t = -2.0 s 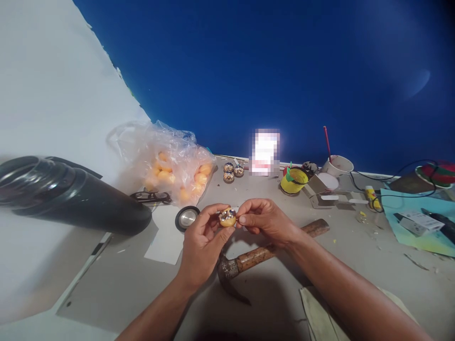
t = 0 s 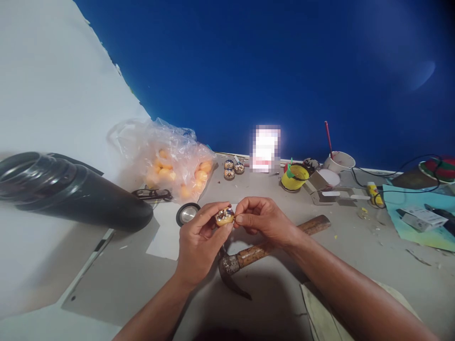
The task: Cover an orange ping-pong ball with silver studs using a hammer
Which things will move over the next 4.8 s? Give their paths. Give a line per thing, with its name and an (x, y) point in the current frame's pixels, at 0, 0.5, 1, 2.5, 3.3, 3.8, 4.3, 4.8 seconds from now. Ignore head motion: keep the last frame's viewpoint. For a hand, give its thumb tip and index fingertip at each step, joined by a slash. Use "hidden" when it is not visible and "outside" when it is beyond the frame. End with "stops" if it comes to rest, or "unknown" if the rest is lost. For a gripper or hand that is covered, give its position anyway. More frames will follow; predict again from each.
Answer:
silver stud: (234, 218) (233, 219) (233, 221) (238, 209) (237, 212) (238, 213) stops
right hand: (234, 221)/(237, 220) (234, 221)/(236, 221) (232, 223)/(237, 224) (240, 211)/(240, 210) (235, 214)/(239, 216) (236, 216)/(240, 219) (237, 220)/(240, 219) (237, 220)/(240, 222)

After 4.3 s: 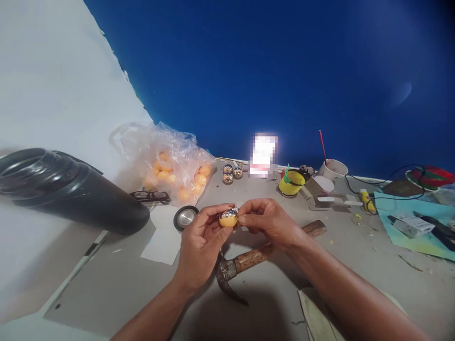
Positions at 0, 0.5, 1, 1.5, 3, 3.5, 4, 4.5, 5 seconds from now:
orange ping-pong ball with silver studs: (228, 219) (228, 222) (232, 220) (234, 223) (217, 210) (222, 213) (224, 216) (222, 217) (208, 206)
claw hammer with wooden handle: (253, 257) (253, 257) (253, 257) (253, 257) (269, 192) (271, 194) (263, 202) (261, 203) (261, 234)
left hand: (232, 225)/(228, 211) (234, 227)/(226, 212) (233, 224)/(233, 209) (235, 225)/(240, 209) (223, 214)/(222, 197) (229, 218)/(226, 199) (233, 223)/(228, 201) (230, 219)/(226, 201) (211, 206)/(213, 197)
right hand: (237, 221)/(240, 221) (236, 221)/(239, 223) (245, 208)/(251, 212) (246, 203)/(253, 212) (261, 212)/(276, 223) (261, 210)/(276, 225) (257, 213)/(271, 225) (258, 212)/(275, 228) (257, 256)/(260, 250)

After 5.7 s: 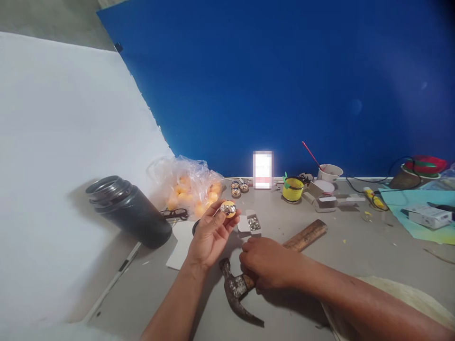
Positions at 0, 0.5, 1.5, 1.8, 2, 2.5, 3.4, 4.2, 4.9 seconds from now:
orange ping-pong ball with silver studs: (228, 209) (226, 212) (234, 217) (234, 215) (236, 215) (236, 215) (238, 219) (239, 220) (240, 222)
silver stud: hidden hidden hidden hidden (250, 213) (252, 214) (246, 218) (247, 218) (248, 222)
left hand: (227, 213)/(224, 202) (233, 216)/(223, 205) (239, 217)/(232, 209) (239, 219)/(234, 205) (241, 220)/(235, 206) (241, 222)/(233, 207) (244, 225)/(240, 210) stops
right hand: (259, 292)/(254, 275) (253, 218)/(254, 221) (253, 218)/(254, 220) (255, 214)/(252, 215) (252, 213)/(251, 215) (253, 216)/(253, 215) (248, 219)/(250, 220) stops

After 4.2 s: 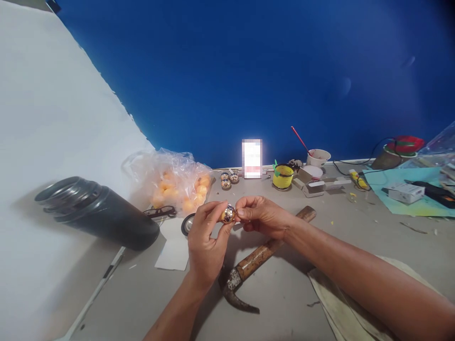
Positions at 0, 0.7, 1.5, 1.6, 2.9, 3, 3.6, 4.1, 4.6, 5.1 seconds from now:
orange ping-pong ball with silver studs: (227, 214) (229, 217) (231, 218) (232, 218) (206, 206) (207, 206) (222, 212) (224, 212) (209, 207) (203, 201)
claw hammer with wooden handle: (256, 260) (256, 260) (256, 260) (256, 260) (259, 214) (259, 209) (257, 190) (258, 186) (257, 190) (254, 247)
left hand: (229, 219)/(228, 204) (232, 220)/(230, 205) (238, 223)/(234, 206) (238, 224)/(235, 206) (212, 208)/(206, 195) (214, 208)/(209, 196) (229, 218)/(227, 203) (230, 218)/(227, 203) (215, 210)/(209, 200) (202, 194)/(209, 196)

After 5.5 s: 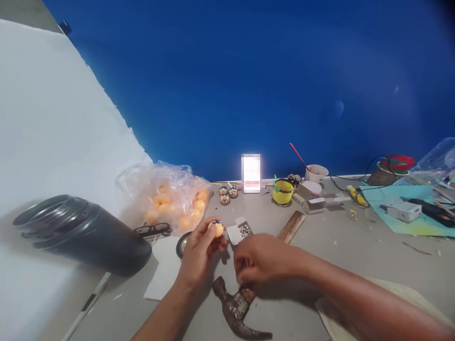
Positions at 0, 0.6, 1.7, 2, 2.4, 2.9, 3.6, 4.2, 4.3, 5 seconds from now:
orange ping-pong ball with silver studs: (216, 228) (231, 240) (226, 234) (227, 237) (226, 239) stops
silver stud: hidden hidden (238, 230) (234, 235) (233, 237) (233, 238) (232, 238) (232, 241) hidden hidden
left hand: (217, 223)/(220, 221) (234, 235)/(236, 233) (235, 241)/(227, 225) (233, 243)/(228, 226) (230, 243)/(231, 224) (228, 242)/(231, 225) (227, 241)/(229, 225) (231, 244)/(230, 228) (233, 244)/(231, 227) (238, 248)/(235, 231)
right hand: (242, 275)/(243, 271) (246, 230)/(247, 230) (237, 231)/(239, 229) (233, 238)/(236, 236) (232, 240)/(237, 239) (231, 240)/(236, 240) (231, 240)/(235, 240) (230, 243)/(238, 240) (232, 236)/(241, 238) (229, 243)/(241, 243)

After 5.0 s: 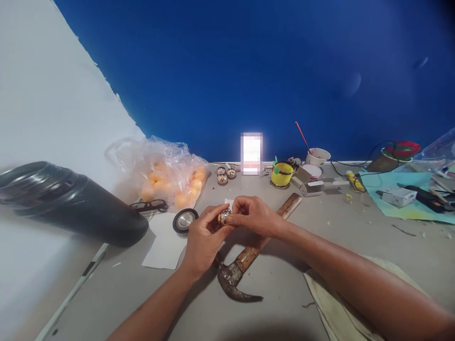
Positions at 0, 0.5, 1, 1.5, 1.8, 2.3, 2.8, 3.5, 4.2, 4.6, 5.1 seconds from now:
orange ping-pong ball with silver studs: (225, 218) (212, 207) (212, 209) (218, 214) (218, 215) (220, 219) (204, 204) (227, 221) stops
claw hammer with wooden handle: (249, 254) (252, 253) (250, 199) (250, 197) (251, 195) (250, 197) (260, 241) (256, 251) stops
left hand: (235, 224)/(232, 208) (219, 211)/(214, 197) (223, 213)/(218, 201) (229, 218)/(225, 215) (228, 219)/(227, 213) (230, 222)/(228, 213) (211, 212)/(209, 194) (234, 226)/(233, 211) (240, 229)/(237, 211) stops
right hand: (225, 219)/(237, 220) (246, 279)/(244, 263) (239, 218)/(229, 212) (240, 208)/(231, 202) (243, 206)/(236, 204) (243, 206)/(239, 209) (253, 258)/(250, 254) (249, 208)/(248, 210) (247, 208)/(247, 211) (246, 207)/(247, 210) (244, 205)/(245, 205)

